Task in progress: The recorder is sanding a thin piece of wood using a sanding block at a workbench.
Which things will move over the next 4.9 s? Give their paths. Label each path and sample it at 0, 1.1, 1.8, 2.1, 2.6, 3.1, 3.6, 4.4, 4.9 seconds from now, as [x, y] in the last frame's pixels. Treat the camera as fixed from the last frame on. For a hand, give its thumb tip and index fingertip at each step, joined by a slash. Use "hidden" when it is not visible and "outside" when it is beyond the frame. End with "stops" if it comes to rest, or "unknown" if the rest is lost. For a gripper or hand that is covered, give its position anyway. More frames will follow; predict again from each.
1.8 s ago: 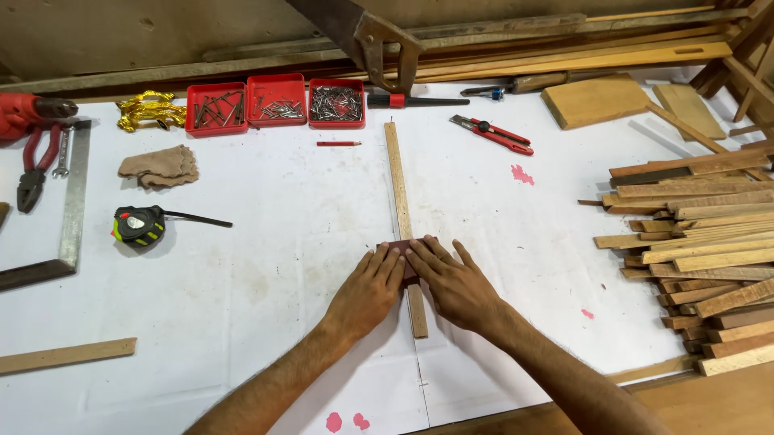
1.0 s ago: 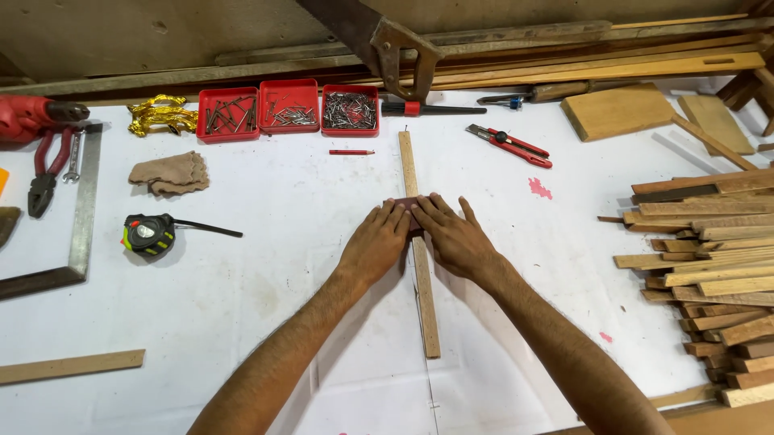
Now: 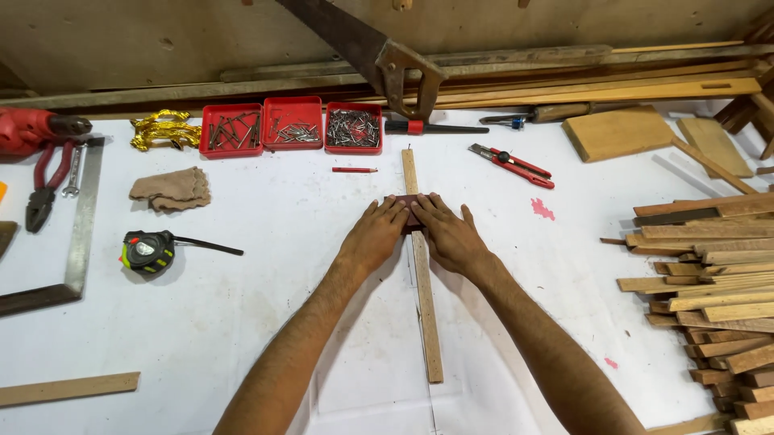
folded maroon sandpaper: [409, 209] [411, 223] [456, 227] [534, 250] [586, 309] [591, 322] [596, 325] stops
left hand: [395, 227]/[403, 209] [396, 242]/[405, 222] [446, 211]/[439, 193] [529, 237]/[507, 219] [592, 298]/[585, 282] [575, 290]/[567, 267] [421, 258]/[417, 239] [401, 256]/[404, 242] [412, 246]/[405, 230]
right hand: [425, 230]/[414, 205] [430, 244]/[418, 221] [476, 229]/[470, 217] [569, 271]/[560, 264] [617, 333]/[624, 319] [603, 317]/[617, 301] [449, 286]/[457, 268] [410, 262]/[426, 239] [415, 265]/[421, 245]

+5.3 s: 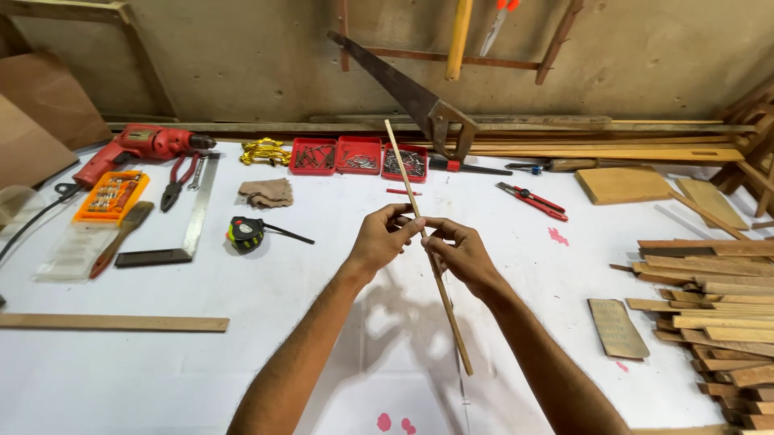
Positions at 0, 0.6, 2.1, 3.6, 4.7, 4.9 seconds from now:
folded maroon sandpaper: [618, 329] [618, 329] [618, 329] [622, 352] [455, 292] [451, 306]
thin wooden strip: [427, 244] [306, 260] [468, 281] [454, 290] stops
left hand: [423, 221]/[418, 212] [289, 232]/[283, 228] [467, 258]/[461, 248] [606, 351]/[599, 315] [453, 299]/[456, 272] [440, 321]/[450, 298]
right hand: [426, 240]/[418, 225] [312, 251]/[294, 248] [472, 266]/[473, 255] [618, 373]/[649, 358] [473, 304]/[456, 283] [478, 318]/[452, 298]

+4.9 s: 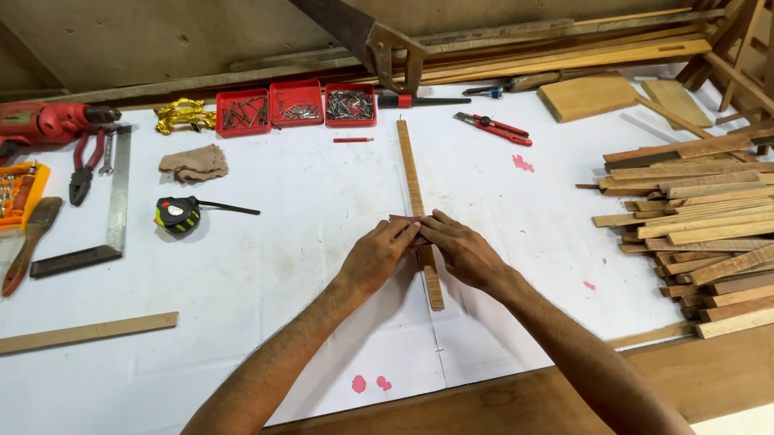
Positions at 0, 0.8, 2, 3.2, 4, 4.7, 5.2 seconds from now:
folded maroon sandpaper: [416, 232] [416, 177] [415, 177] [415, 189] [442, 158] [598, 249] [597, 251]
left hand: [406, 249]/[414, 224] [400, 192]/[406, 174] [396, 190]/[406, 174] [397, 203]/[405, 184] [420, 156]/[425, 150] [573, 232]/[593, 228] [563, 247]/[580, 239]
right hand: [445, 240]/[416, 224] [427, 194]/[417, 173] [428, 191]/[419, 171] [427, 201]/[422, 186] [445, 171]/[440, 156] [599, 265]/[600, 248] [590, 279]/[595, 264]

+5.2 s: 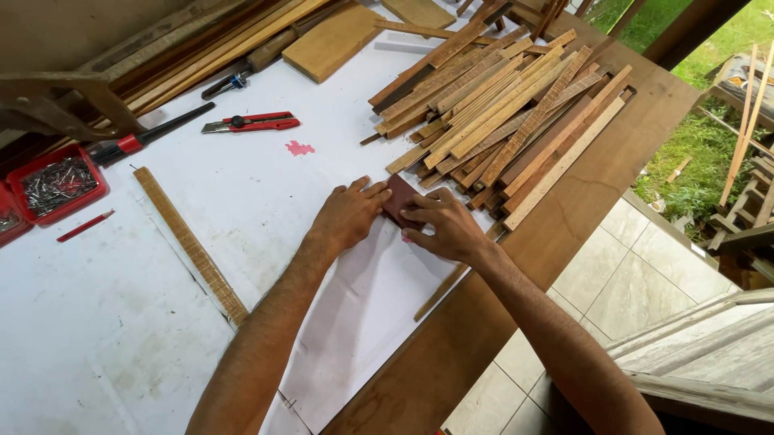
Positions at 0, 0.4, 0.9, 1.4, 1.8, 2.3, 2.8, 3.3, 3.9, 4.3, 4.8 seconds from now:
thin wooden strip: [202, 261] [202, 261] [202, 261] [212, 263] [201, 254] [96, 342] [111, 376] [128, 370] stops
black and yellow tape measure: outside outside outside outside outside outside outside outside outside outside [62, 381]
left hand: [374, 211]/[386, 193] [315, 222]/[322, 202] [161, 290]/[159, 270] [150, 295]/[147, 274] [110, 296]/[82, 263] outside outside outside outside outside outside
right hand: [404, 235]/[403, 216] [345, 231]/[343, 219] [190, 277]/[195, 263] [195, 280]/[201, 237] [193, 268]/[184, 253] [105, 363]/[100, 342] [88, 407]/[59, 383] outside outside outside outside/[19, 409]

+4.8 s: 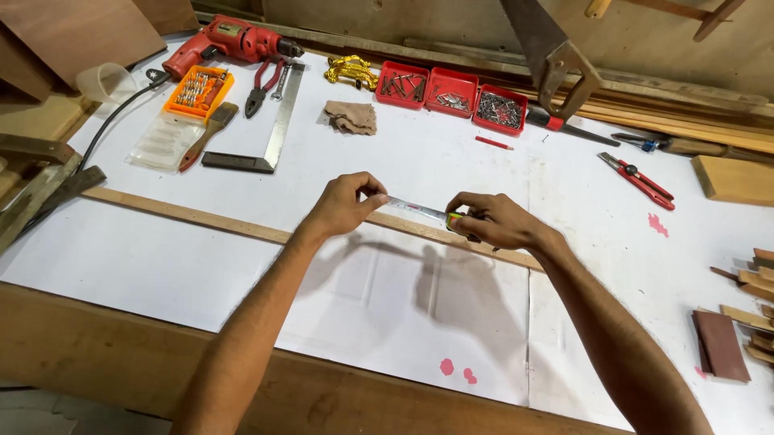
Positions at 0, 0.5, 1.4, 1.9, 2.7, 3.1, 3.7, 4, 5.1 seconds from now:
black and yellow tape measure: [466, 224] [490, 248] [570, 260] [619, 290] [612, 296] [616, 289] [696, 353] stops
left hand: [386, 200]/[383, 196] [363, 214]/[359, 211] [452, 226]/[448, 225] [490, 244]/[483, 245] [490, 250]/[478, 249] [553, 251]/[549, 248] [688, 332]/[699, 323] [675, 314]/[682, 303] [447, 242]/[446, 234]
right hand: [454, 221]/[451, 217] [478, 247]/[471, 239] [559, 267]/[552, 249] [610, 299]/[606, 277] [601, 304]/[603, 280] [607, 294]/[611, 272] [691, 356]/[719, 339] [697, 328]/[716, 319] [528, 268]/[525, 257]

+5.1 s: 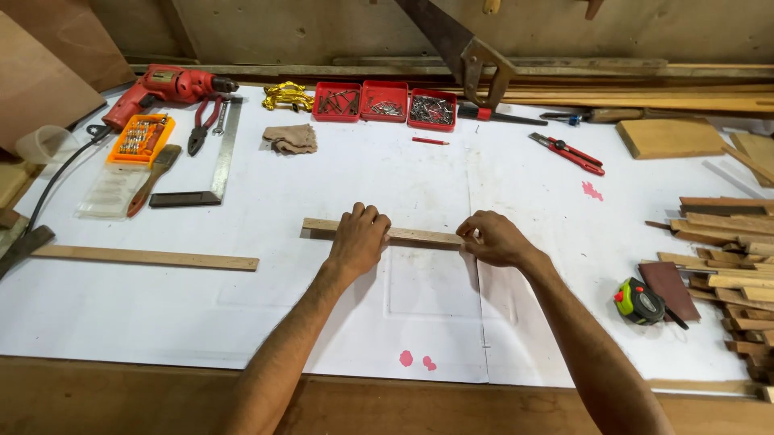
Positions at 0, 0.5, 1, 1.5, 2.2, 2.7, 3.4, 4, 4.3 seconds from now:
thin wooden strip: [397, 234] [321, 184] [219, 200] [167, 259] [183, 280] [178, 272] stops
black and yellow tape measure: [639, 302] [639, 302] [639, 302] [639, 302] [639, 302] [639, 302] [639, 302] [639, 302] [623, 296]
left hand: [386, 237]/[384, 229] [293, 191]/[301, 178] [162, 218]/[163, 197] [120, 282]/[96, 260] [141, 290]/[114, 278] [169, 256]/[147, 237] [425, 205]/[419, 189] [598, 264]/[598, 250] [595, 279]/[593, 263]
right hand: [465, 247]/[462, 237] [395, 215]/[391, 202] [282, 232]/[276, 220] [202, 276]/[198, 265] [212, 290]/[210, 273] [237, 254]/[232, 232] [469, 231]/[477, 206] [612, 309]/[649, 273] [604, 306]/[623, 290]

